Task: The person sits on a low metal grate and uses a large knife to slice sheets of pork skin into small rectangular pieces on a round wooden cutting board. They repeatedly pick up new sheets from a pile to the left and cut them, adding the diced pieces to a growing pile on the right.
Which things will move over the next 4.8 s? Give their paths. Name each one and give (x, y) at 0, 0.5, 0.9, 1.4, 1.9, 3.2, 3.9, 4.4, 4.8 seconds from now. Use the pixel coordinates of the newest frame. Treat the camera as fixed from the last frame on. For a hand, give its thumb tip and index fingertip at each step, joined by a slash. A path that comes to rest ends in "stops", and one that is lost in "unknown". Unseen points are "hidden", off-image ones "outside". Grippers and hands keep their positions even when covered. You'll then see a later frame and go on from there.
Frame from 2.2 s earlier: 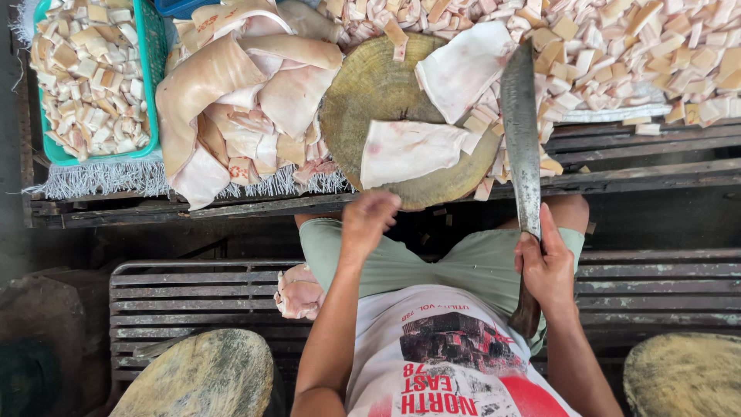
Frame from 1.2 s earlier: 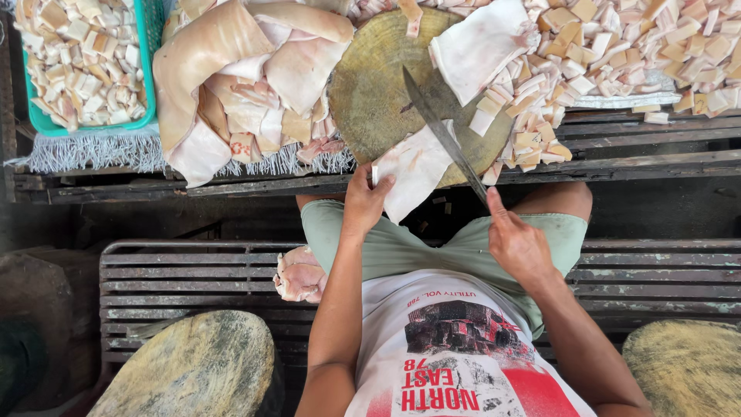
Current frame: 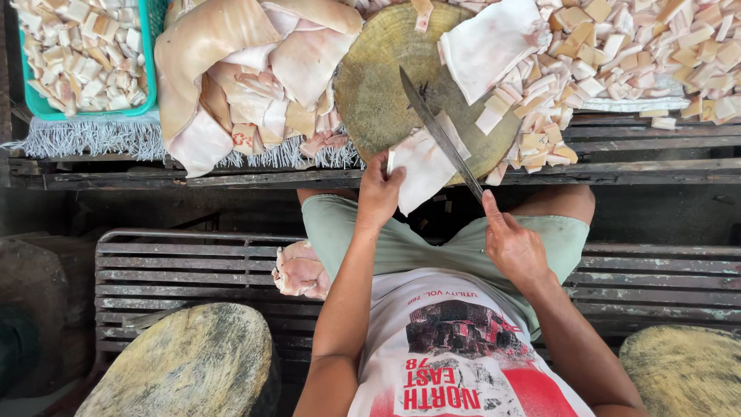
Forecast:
large knife: (449, 148) (511, 103) (454, 150) (484, 129) (448, 139) (499, 99) (523, 132) (551, 151) (566, 153)
pork skin sheet: (425, 162) (427, 159) (419, 166) (433, 149) (426, 157) (417, 154) (444, 140) hidden hidden
bunch of pork skin strips: hidden hidden hidden hidden hidden (465, 126) (465, 126) (495, 105) (479, 93)
left hand: (401, 170)/(395, 157) (404, 168)/(400, 154) (399, 166)/(396, 155) (416, 156)/(412, 145) (405, 154)/(391, 134) (389, 156)/(368, 152) (451, 154)/(441, 149) (511, 114)/(467, 72) (473, 110)/(470, 79)
right hand: (492, 228)/(488, 192) (534, 217)/(554, 185) (494, 235)/(491, 194) (511, 214)/(519, 180) (491, 220)/(493, 184) (529, 220)/(534, 194) (526, 212)/(544, 177) (556, 227)/(572, 196) (563, 223)/(583, 191)

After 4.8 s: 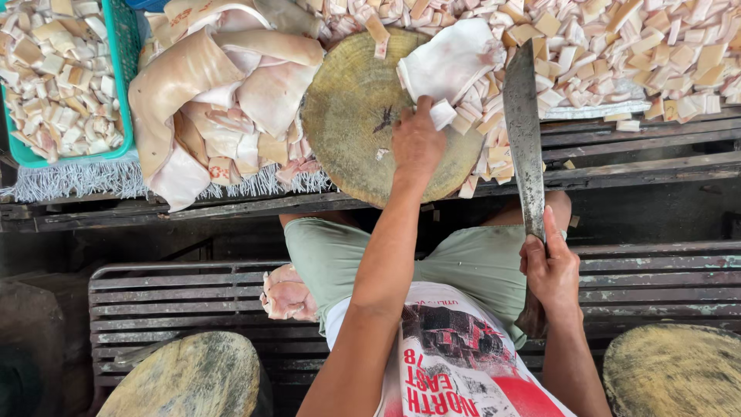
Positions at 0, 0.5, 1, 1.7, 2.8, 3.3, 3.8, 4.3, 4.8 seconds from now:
large knife: (528, 168) (512, 162) (525, 167) (535, 159) (558, 158) (451, 163) (541, 130) (428, 173) (538, 127)
pork skin sheet: (449, 63) (449, 63) (449, 63) (449, 63) (448, 80) (397, 189) (391, 192) (389, 199) (388, 190)
bunch of pork skin strips: (440, 114) (446, 113) (374, 84) (338, 90) stops
left hand: (436, 130)/(430, 101) (431, 122)/(430, 99) (374, 106)/(355, 74) (426, 85)/(393, 58) (435, 75)/(429, 53) (368, 200)/(356, 185) (365, 204)/(354, 191) (362, 203)/(355, 191) (359, 198)/(352, 183)
right hand: (531, 237)/(548, 205) (516, 231)/(531, 198) (524, 236)/(543, 202) (529, 232)/(552, 200) (546, 244)/(570, 209) (488, 247)/(490, 213) (546, 249)/(554, 229) (477, 252)/(469, 219) (501, 246)/(517, 227)

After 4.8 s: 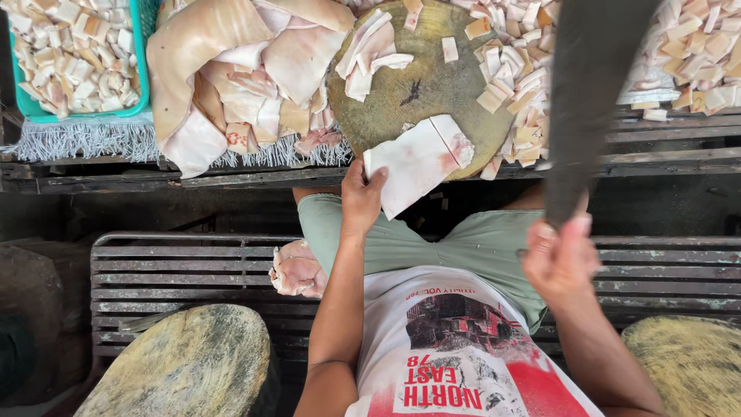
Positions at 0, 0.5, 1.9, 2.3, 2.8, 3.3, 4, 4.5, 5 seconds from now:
large knife: (588, 98) (496, 121) (475, 122) (446, 135) (450, 134) (459, 125) (472, 128) (482, 130) (587, 138)
pork skin sheet: (417, 162) (413, 156) (436, 144) (429, 147) (431, 151) (421, 144) (423, 150) (441, 151) (487, 136)
left hand: (385, 169)/(379, 153) (395, 151)/(389, 141) (417, 150)/(403, 131) (415, 150)/(395, 133) (414, 150)/(397, 128) (408, 152)/(386, 133) (401, 158)/(377, 137) (440, 154)/(430, 144) (452, 136)/(525, 100)
right hand: (533, 222)/(556, 201) (516, 212)/(525, 177) (506, 208)/(511, 173) (489, 216)/(486, 182) (493, 226)/(493, 186) (501, 224)/(501, 187) (498, 219)/(497, 200) (507, 210)/(514, 170) (571, 213)/(600, 178)

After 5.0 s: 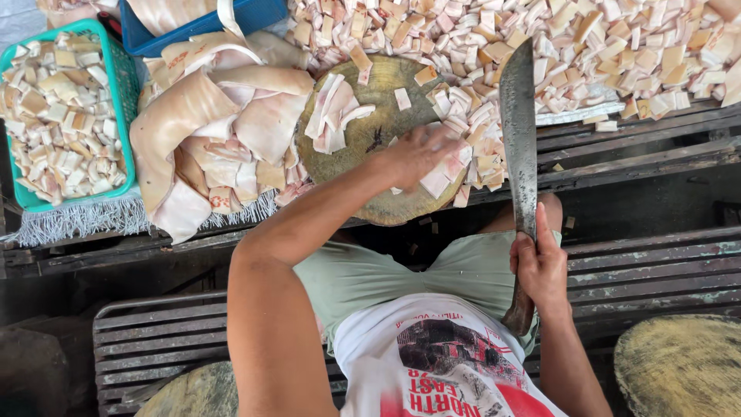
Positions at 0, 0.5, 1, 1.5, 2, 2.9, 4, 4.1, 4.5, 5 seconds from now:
large knife: (522, 168) (397, 188) (388, 182) (395, 194) (491, 156) (502, 189) (497, 191) (493, 189) (481, 193) (507, 187)
pork skin sheet: (434, 176) (377, 190) (364, 191) (346, 195) (395, 157) hidden hidden hidden hidden hidden
bunch of pork skin strips: (452, 164) (452, 164) (452, 164) (452, 164) (452, 164) (442, 139) (440, 127) (434, 133) (340, 88) (334, 120)
left hand: (403, 180)/(462, 140) (369, 206)/(361, 200) (350, 202)/(344, 201) (343, 200)/(338, 199) (405, 170)/(390, 167) (448, 144)/(407, 109) (444, 148)/(416, 119) (437, 148)/(412, 123) (349, 117)/(328, 73) (418, 137)/(385, 106)
right hand: (522, 238)/(541, 203) (457, 266)/(450, 234) (464, 262)/(455, 234) (474, 267)/(457, 239) (534, 238)/(532, 202) (523, 260)/(528, 231) (508, 259)/(518, 226) (504, 258)/(515, 227) (493, 269)/(506, 236) (510, 259)/(525, 224)

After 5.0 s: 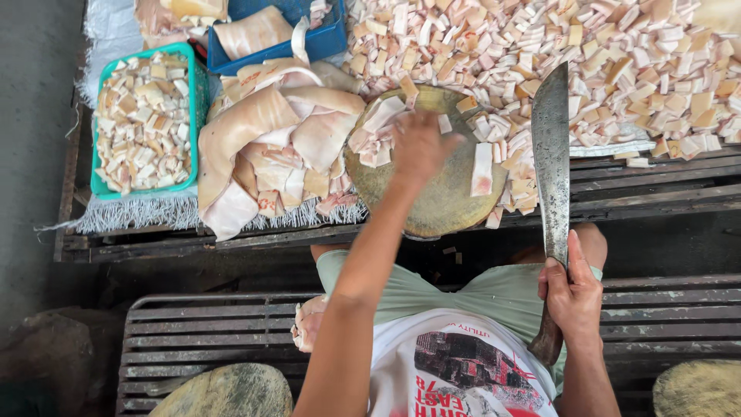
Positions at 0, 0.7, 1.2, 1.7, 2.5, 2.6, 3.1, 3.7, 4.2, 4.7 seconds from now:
large knife: (552, 191) (509, 167) (495, 175) (474, 181) (550, 160) (480, 180) (443, 212) (545, 128) (549, 152) (523, 171)
pork skin strip: (482, 169) (470, 185) (462, 187) (455, 192) (451, 194) (451, 194) (449, 192) hidden hidden hidden
pork skin strip: hidden hidden hidden hidden hidden hidden hidden hidden (407, 107) (471, 184)
left hand: (466, 139)/(436, 109) (448, 207)/(455, 175) (439, 206)/(447, 194) (435, 208)/(444, 196) (435, 206)/(437, 199) (436, 205)/(436, 200) (375, 166)/(374, 163) (393, 125)/(382, 102) (399, 112)/(394, 103) (456, 202)/(459, 186)
right hand: (551, 262)/(569, 229) (539, 256)/(550, 220) (532, 256)/(533, 221) (520, 260)/(517, 223) (547, 261)/(570, 234) (521, 270)/(525, 235) (515, 278)/(501, 246) (561, 188)/(568, 158) (557, 216)/(567, 184) (542, 252)/(554, 218)

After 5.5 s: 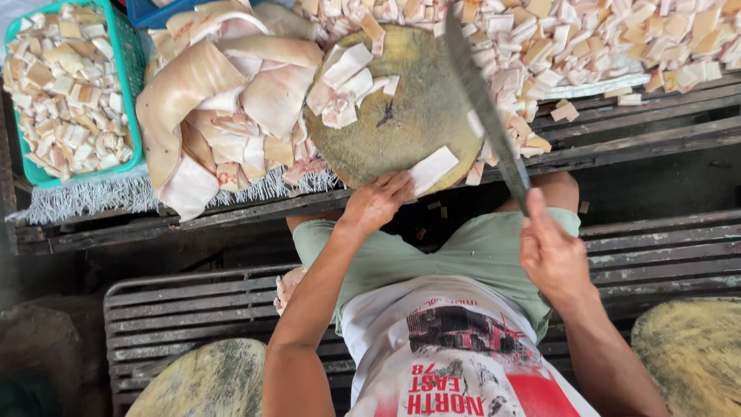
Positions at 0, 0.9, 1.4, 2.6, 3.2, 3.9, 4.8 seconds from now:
large knife: (492, 122) (443, 150) (438, 166) (485, 86) (523, 95) (536, 105) (465, 138)
pork skin strip: hidden hidden (348, 65) (348, 65) (391, 60) (436, 154) (422, 169)
left hand: (398, 198)/(410, 180) (398, 195)/(411, 176) (400, 194)/(409, 179) (354, 96)/(337, 70) (398, 87)/(392, 60) (420, 183)/(423, 152) (416, 187)/(409, 165)
right hand: (531, 227)/(538, 193) (499, 231)/(493, 195) (496, 238)/(488, 200) (528, 171)/(522, 136) (537, 178)/(545, 142) (546, 218)/(568, 187) (517, 235)/(518, 200)

